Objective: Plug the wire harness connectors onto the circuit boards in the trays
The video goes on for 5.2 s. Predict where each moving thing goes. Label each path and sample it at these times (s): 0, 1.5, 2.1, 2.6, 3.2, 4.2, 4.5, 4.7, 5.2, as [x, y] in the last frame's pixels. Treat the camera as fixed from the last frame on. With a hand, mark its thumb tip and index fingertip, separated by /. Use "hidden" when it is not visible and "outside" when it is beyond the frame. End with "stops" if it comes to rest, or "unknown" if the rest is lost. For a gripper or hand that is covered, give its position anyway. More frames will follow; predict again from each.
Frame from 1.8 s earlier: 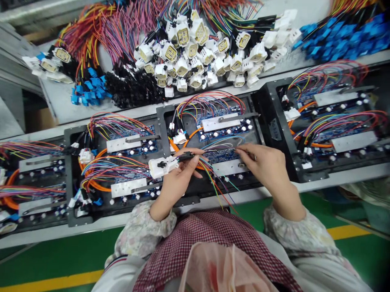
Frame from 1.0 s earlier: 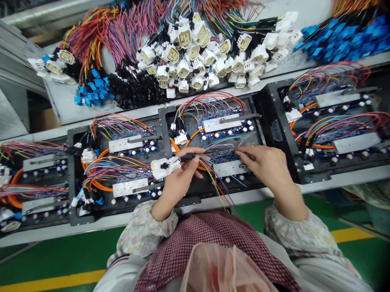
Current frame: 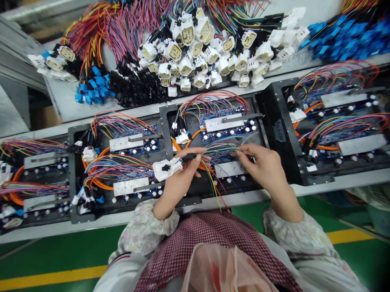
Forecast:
right hand: [238, 153]/[235, 154] [255, 154]/[253, 152] [250, 153]/[249, 151] [224, 160]/[222, 159] [219, 158]/[216, 158] [220, 158]/[215, 158] [220, 158]/[215, 157] [220, 159]/[215, 158] [229, 175]/[237, 183]

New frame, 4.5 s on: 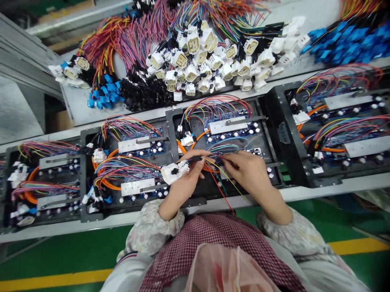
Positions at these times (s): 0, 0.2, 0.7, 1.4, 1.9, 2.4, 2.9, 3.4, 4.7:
left hand: [205, 157]/[209, 155] [206, 157]/[208, 155] [205, 156]/[207, 155] [207, 155]/[208, 151] [206, 155]/[207, 151] [204, 156]/[207, 152] [204, 155]/[205, 152] [200, 161]/[205, 151] [209, 189]/[202, 165]
right hand: [225, 159]/[219, 159] [224, 160]/[219, 160] [233, 176]/[241, 184] [255, 149]/[252, 148] [232, 164]/[228, 162] [225, 159]/[222, 159] [234, 163]/[233, 160] [296, 158]/[296, 160] [130, 79]/[124, 77]

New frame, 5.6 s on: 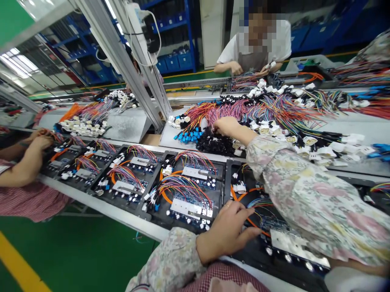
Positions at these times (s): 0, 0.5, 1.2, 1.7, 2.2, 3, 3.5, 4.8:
wire harness with black connectors: hidden [231, 190] [268, 218] [264, 215] [258, 208] [256, 207] [252, 202] [250, 204]
left hand: [265, 236]/[257, 211] [208, 177]/[235, 185] [285, 219]/[295, 223] [284, 223]/[284, 226] [274, 212]/[278, 216] [272, 208]/[273, 210] [268, 203]/[270, 204] [265, 203]/[271, 204]
right hand: [217, 130]/[214, 130] [266, 178]/[238, 173] [302, 248]/[292, 254] [304, 250]/[298, 247] [306, 233]/[299, 228] [291, 222]/[284, 220] [308, 232]/[300, 230] [320, 233]/[317, 232]

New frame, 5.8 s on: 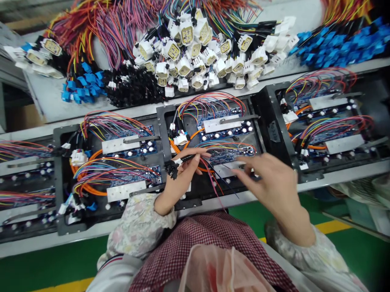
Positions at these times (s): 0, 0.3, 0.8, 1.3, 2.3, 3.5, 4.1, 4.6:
right hand: [236, 167]/[236, 162] [226, 159]/[222, 158] [223, 158]/[220, 157] [225, 163]/[231, 172] [223, 160]/[220, 159] [233, 159]/[233, 159] [231, 173]/[235, 172] [232, 160]/[229, 160]

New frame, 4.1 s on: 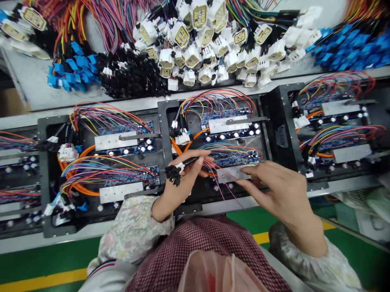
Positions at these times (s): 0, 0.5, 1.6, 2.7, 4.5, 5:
wire harness with black connectors: [193, 162] [194, 164] [192, 161] [192, 161] [190, 170] hidden
left hand: [208, 158]/[211, 156] [205, 160]/[211, 155] [205, 159]/[209, 150] [206, 158]/[211, 154] outside outside/[311, 256]
right hand: [236, 179]/[240, 178] [237, 165]/[234, 164] [238, 167]/[237, 166] [251, 169]/[250, 161] unknown

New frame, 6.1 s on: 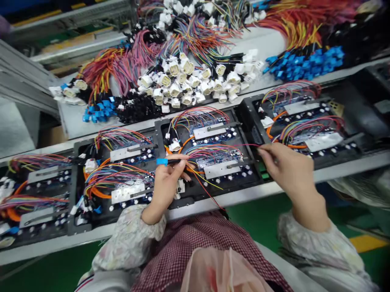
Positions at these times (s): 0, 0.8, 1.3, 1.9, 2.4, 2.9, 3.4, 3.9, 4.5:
wire harness with blue connector: [177, 162] [180, 166] [182, 168] [176, 165] [177, 169] [177, 168] [178, 173] stops
left hand: [187, 161]/[187, 158] [193, 164]/[194, 154] [195, 165]/[195, 156] [189, 161]/[189, 154] [188, 165]/[188, 157] [187, 165]/[187, 156] [185, 167]/[189, 164] [185, 167]/[189, 165] [186, 167]/[190, 167]
right hand: [258, 153]/[258, 155] [250, 155]/[245, 154] [250, 156]/[246, 156] [243, 174]/[247, 182] [253, 154]/[251, 154] [253, 156]/[252, 153] [208, 166]/[206, 165] [204, 165]/[203, 166] [207, 166]/[206, 163]

